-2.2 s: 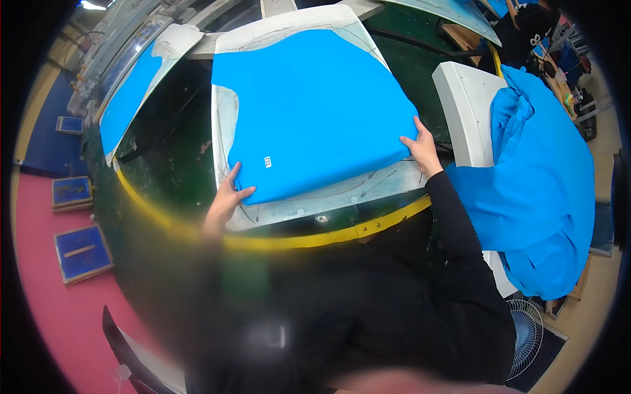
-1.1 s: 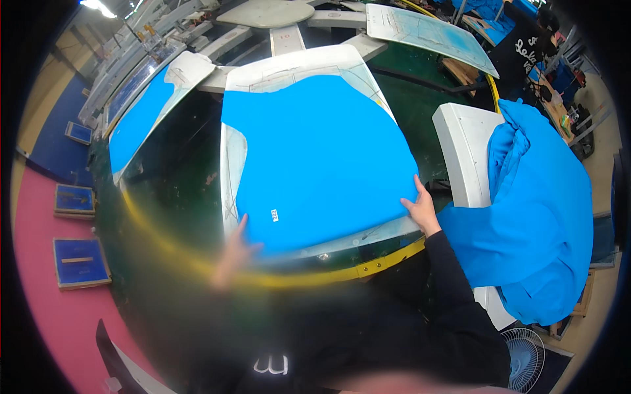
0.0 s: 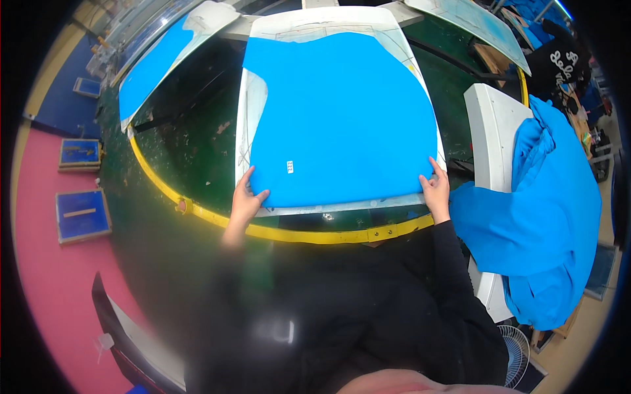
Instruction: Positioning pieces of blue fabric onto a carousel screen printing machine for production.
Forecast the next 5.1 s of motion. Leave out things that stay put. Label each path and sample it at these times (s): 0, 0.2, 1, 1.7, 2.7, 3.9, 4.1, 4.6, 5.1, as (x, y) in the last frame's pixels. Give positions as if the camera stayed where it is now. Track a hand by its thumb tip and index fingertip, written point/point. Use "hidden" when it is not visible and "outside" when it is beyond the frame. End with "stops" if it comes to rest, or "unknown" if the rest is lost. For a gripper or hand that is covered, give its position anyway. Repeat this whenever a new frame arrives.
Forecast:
blue fabric piece: (341, 118) (339, 121) (163, 72) stops
blue fabric piece: (536, 215) (536, 215) (536, 215) (542, 247) (377, 246) (249, 87) (211, 51) (310, 55) (347, 106)
left hand: (270, 192)/(255, 169) (275, 199)/(266, 181) (264, 206)/(246, 178) (457, 238)/(460, 228) (227, 158)/(252, 139) (117, 73)/(125, 67) (101, 34)/(102, 34) (225, 64)/(220, 52) (280, 152)/(272, 130)
right hand: (421, 176)/(430, 159) (402, 183)/(408, 168) (421, 209)/(423, 206) (534, 292)/(544, 284) (484, 221)/(465, 204) outside outside (404, 8)/(397, 1) (428, 115)/(434, 101)

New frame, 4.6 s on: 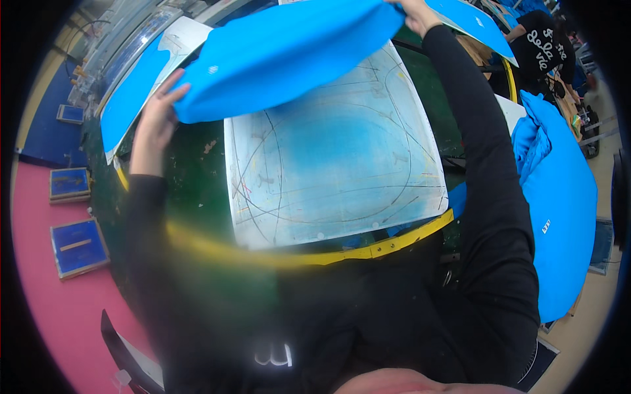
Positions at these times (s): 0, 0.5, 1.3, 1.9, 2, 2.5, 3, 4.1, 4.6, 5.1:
blue fabric piece: (286, 61) (332, 115) (334, 134) (336, 138) (340, 137) (336, 150) (334, 147) (156, 74) stops
blue fabric piece: (562, 207) (562, 207) (562, 207) (562, 207) (562, 207) (562, 207) (562, 207) (548, 245) (551, 239) (578, 233)
left hand: (189, 86)/(185, 72) (263, 175)/(253, 150) (263, 211)/(251, 181) (269, 233)/(261, 211) (272, 226)/(258, 207) (265, 229)/(242, 202) (268, 232)/(243, 205) (381, 231)/(390, 194) (536, 237)/(528, 203) (585, 222)/(585, 181)
right hand: outside (422, 116)/(427, 99) (423, 164)/(431, 141) (414, 184)/(412, 171) (412, 183)/(416, 164) (420, 184)/(421, 169) (415, 195)/(416, 177) (525, 246)/(525, 244) (559, 230)/(559, 229) (583, 291)/(584, 271)

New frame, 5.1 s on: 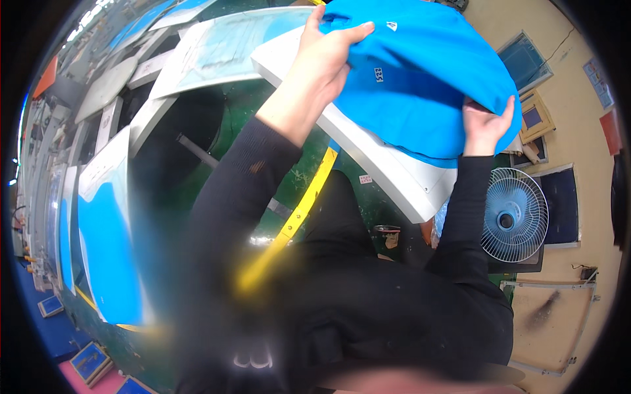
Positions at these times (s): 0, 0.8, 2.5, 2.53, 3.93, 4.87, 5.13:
blue fabric piece: (434, 54) (109, 160) (165, 179) (165, 178) (172, 182) (171, 180) (162, 187)
right hand: (513, 98)/(493, 80) (105, 29)/(102, 33) (237, 152)/(241, 124) (239, 154)/(242, 125) (239, 194)/(237, 182) (254, 143)/(249, 132) (220, 149)/(211, 137)

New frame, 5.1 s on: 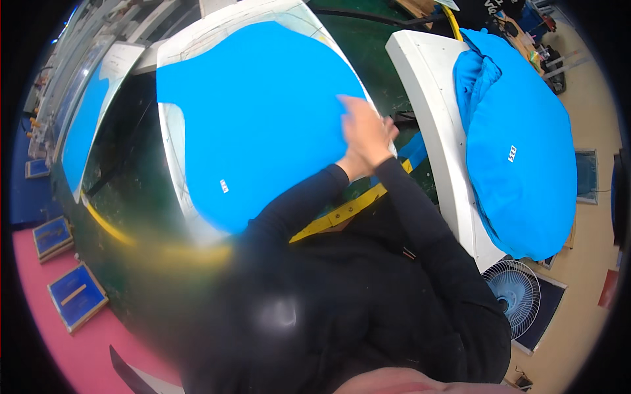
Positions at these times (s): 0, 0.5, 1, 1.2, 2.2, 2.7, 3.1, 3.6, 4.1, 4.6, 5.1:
blue fabric piece: (264, 123) (282, 124) stops
blue fabric piece: (521, 148) (521, 148) (529, 183) (533, 181) (576, 197) (582, 191) (566, 146) (393, 107) (216, 24) (397, 82) (415, 79)
left hand: (392, 161)/(392, 129) (352, 216)/(359, 187) (429, 183)/(432, 169) (470, 150)/(465, 152) (521, 166)/(509, 163) (580, 164)/(576, 138) (586, 119)/(581, 83) unknown
right hand: (345, 119)/(342, 101) (389, 92)/(400, 84) (485, 176)/(490, 172) (497, 165)/(496, 166) (575, 181)/(575, 179) (587, 230)/(586, 210) (608, 187)/(607, 178) outside outside (446, 39)/(442, 36) outside

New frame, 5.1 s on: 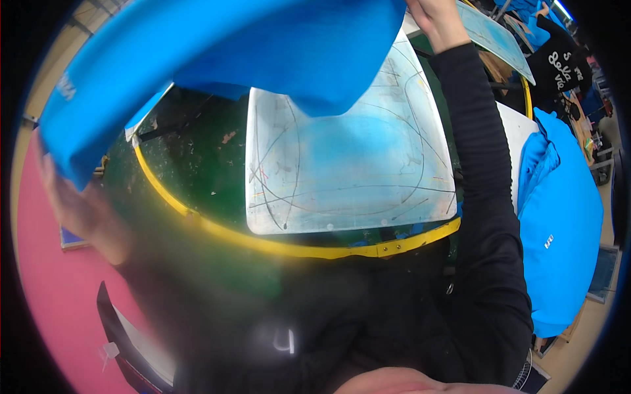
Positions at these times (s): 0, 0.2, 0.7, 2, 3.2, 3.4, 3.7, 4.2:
blue fabric piece: (227, 49) (188, 70) (211, 47) (356, 120) (360, 143) (363, 141) (370, 145) (361, 146)
left hand: (46, 157)/(43, 130) (40, 135)/(44, 112) (115, 45)/(115, 41) (283, 180)/(268, 155) (278, 213)/(260, 184) (274, 213)/(258, 184) (272, 213)/(258, 183) (269, 217)/(258, 187)
right hand: outside outside outside (415, 157)/(419, 145) (414, 198)/(432, 175) (414, 200)/(433, 179) (411, 204)/(432, 181) (410, 206)/(430, 183)

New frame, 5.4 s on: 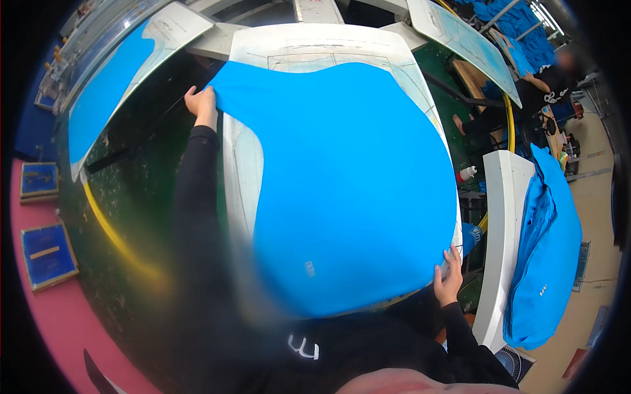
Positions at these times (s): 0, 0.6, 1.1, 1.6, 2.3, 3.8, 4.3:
blue fabric piece: (350, 182) (450, 301) stops
blue fabric piece: (547, 256) (547, 256) (538, 277) (540, 272) (530, 283) (451, 184) (456, 226)
left hand: (210, 87)/(194, 89) (274, 180)/(225, 168) (486, 287)/(491, 262) (562, 271)/(560, 230) unknown
right hand: (438, 268)/(445, 253) (460, 277)/(465, 271) (515, 298)/(517, 297) (532, 309)/(531, 301) (587, 304)/(592, 298) (524, 154)/(528, 141) (499, 243)/(505, 221)

